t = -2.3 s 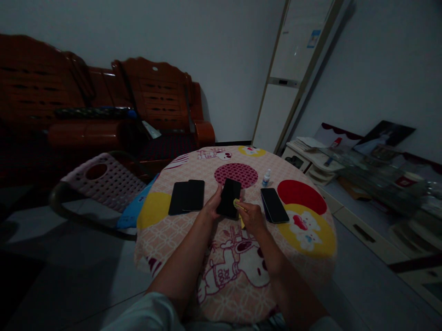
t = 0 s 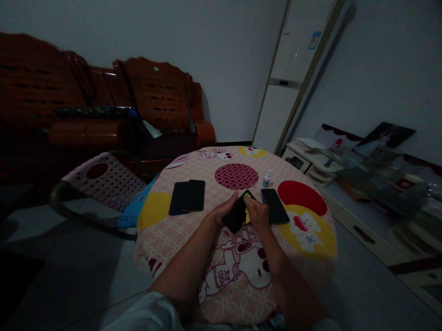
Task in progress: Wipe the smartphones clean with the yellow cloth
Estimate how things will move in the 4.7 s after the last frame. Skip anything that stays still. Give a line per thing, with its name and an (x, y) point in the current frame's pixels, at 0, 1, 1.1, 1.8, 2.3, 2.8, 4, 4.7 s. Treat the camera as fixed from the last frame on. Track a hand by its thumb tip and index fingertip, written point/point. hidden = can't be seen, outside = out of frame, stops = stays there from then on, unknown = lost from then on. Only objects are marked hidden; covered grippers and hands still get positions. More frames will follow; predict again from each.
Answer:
blue-backed smartphone: (238, 211) (230, 202) (232, 203) (238, 211) (237, 213) (235, 206) (231, 199) (236, 202)
yellow cloth: (247, 205) (238, 213) (239, 211) (244, 206) (251, 205) (249, 205) (251, 209) (249, 209)
left hand: (238, 192)/(247, 207) (222, 183)/(240, 194) (224, 184)/(241, 196) (235, 191)/(245, 206) (238, 193)/(252, 210) (230, 187)/(247, 199) (229, 189)/(238, 195) (237, 192)/(245, 199)
right hand: (246, 202)/(243, 196) (236, 211)/(231, 206) (238, 209)/(233, 205) (242, 205)/(239, 199) (251, 200)/(248, 194) (248, 202)/(244, 197) stops

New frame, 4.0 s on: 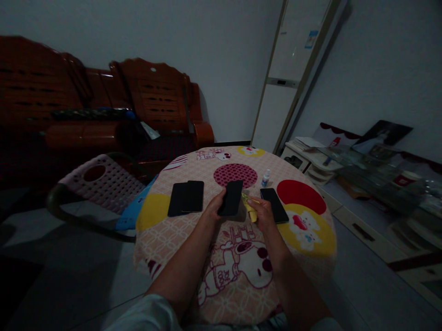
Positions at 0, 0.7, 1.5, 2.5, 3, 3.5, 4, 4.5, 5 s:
blue-backed smartphone: (231, 199) (235, 202) (238, 214) (238, 213) (237, 212) (236, 207) (233, 204) (234, 203) (236, 210)
left hand: (228, 189)/(238, 194) (236, 191)/(244, 198) (247, 200)/(251, 208) (246, 202)/(252, 206) (244, 201)/(251, 205) (238, 196)/(250, 203) (230, 189)/(245, 199) (230, 188)/(243, 201) (238, 195)/(247, 217)
right hand: (248, 201)/(245, 197) (246, 202)/(244, 197) (252, 197)/(250, 192) (254, 196)/(253, 190) (253, 197)/(252, 191) (254, 198)/(251, 194) (246, 202)/(244, 196) (248, 200)/(246, 195) (243, 205)/(239, 199)

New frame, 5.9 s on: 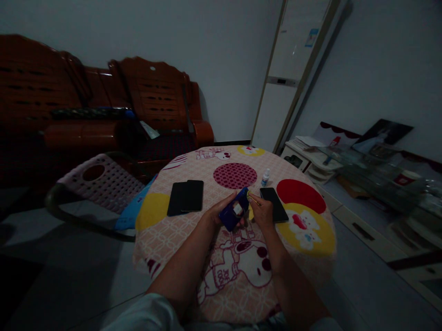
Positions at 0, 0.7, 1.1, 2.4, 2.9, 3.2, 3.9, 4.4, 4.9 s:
left hand: (236, 192)/(247, 212) (244, 197)/(250, 211) (242, 197)/(249, 213) (241, 196)/(247, 211) (239, 194)/(248, 216) stops

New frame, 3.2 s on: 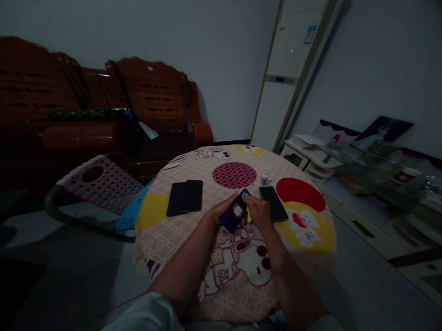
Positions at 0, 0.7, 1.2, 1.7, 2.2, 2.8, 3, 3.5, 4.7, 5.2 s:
blue-backed smartphone: (235, 211) (236, 211) (236, 211) (235, 211) (233, 201) (236, 202) (235, 202) (232, 200) stops
yellow cloth: (247, 205) (250, 201) (250, 202) (247, 204) (241, 210) (237, 211) (243, 209) (241, 211) (237, 213) (232, 217)
left hand: (237, 193)/(246, 212) (238, 193)/(249, 215) (237, 193)/(248, 215) (238, 192)/(246, 212) (225, 185)/(243, 194) (230, 187)/(247, 197) (228, 186)/(245, 195) (223, 184)/(241, 191) stops
right hand: (247, 201)/(241, 196) (252, 200)/(247, 196) (252, 201)/(246, 195) (247, 201)/(243, 195) (240, 204)/(236, 198) (236, 207)/(230, 203) (242, 205)/(238, 201) (239, 207)/(235, 204) (235, 210)/(229, 205) (230, 213)/(224, 207)

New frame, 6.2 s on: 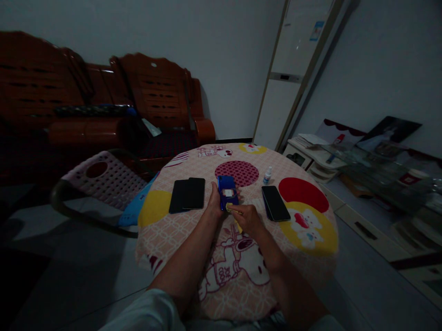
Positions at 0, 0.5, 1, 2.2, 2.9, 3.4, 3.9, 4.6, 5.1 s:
yellow cloth: (233, 215) (238, 211) (241, 210) (241, 210) (241, 212) (240, 211) (226, 216) (234, 211) (240, 210)
right hand: (232, 212)/(225, 207) (235, 207)/(230, 202) (238, 205)/(233, 200) (238, 204)/(234, 198) (237, 205)/(234, 200) (238, 205)/(234, 199) (224, 214)/(217, 207) (233, 208)/(228, 201) (240, 202)/(236, 196)

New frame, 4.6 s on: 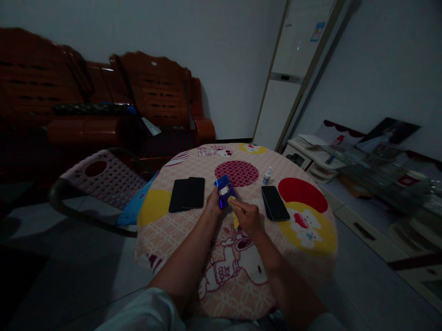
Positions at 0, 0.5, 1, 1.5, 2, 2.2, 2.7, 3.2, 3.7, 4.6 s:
blue-backed smartphone: (226, 192) (229, 192) (237, 201) (238, 205) (239, 201) (241, 201) (241, 203) (241, 201) (240, 202) (238, 207)
yellow cloth: (234, 211) (240, 209) (250, 205) (254, 203) (248, 206) (250, 205) (254, 202) (259, 202) stops
left hand: (219, 186)/(226, 186) (222, 183)/(233, 188) (236, 187)/(244, 194) (241, 190)/(245, 197) (240, 188)/(249, 195) (243, 189)/(253, 197) (253, 208)/(257, 194) (249, 211)/(257, 194) (246, 211)/(255, 194) (237, 189)/(251, 199)
right hand: (233, 207)/(228, 200) (240, 201)/(236, 196) (251, 196)/(249, 190) (255, 194)/(253, 189) (248, 197)/(246, 191) (250, 196)/(247, 191) (256, 194)/(253, 188) stops

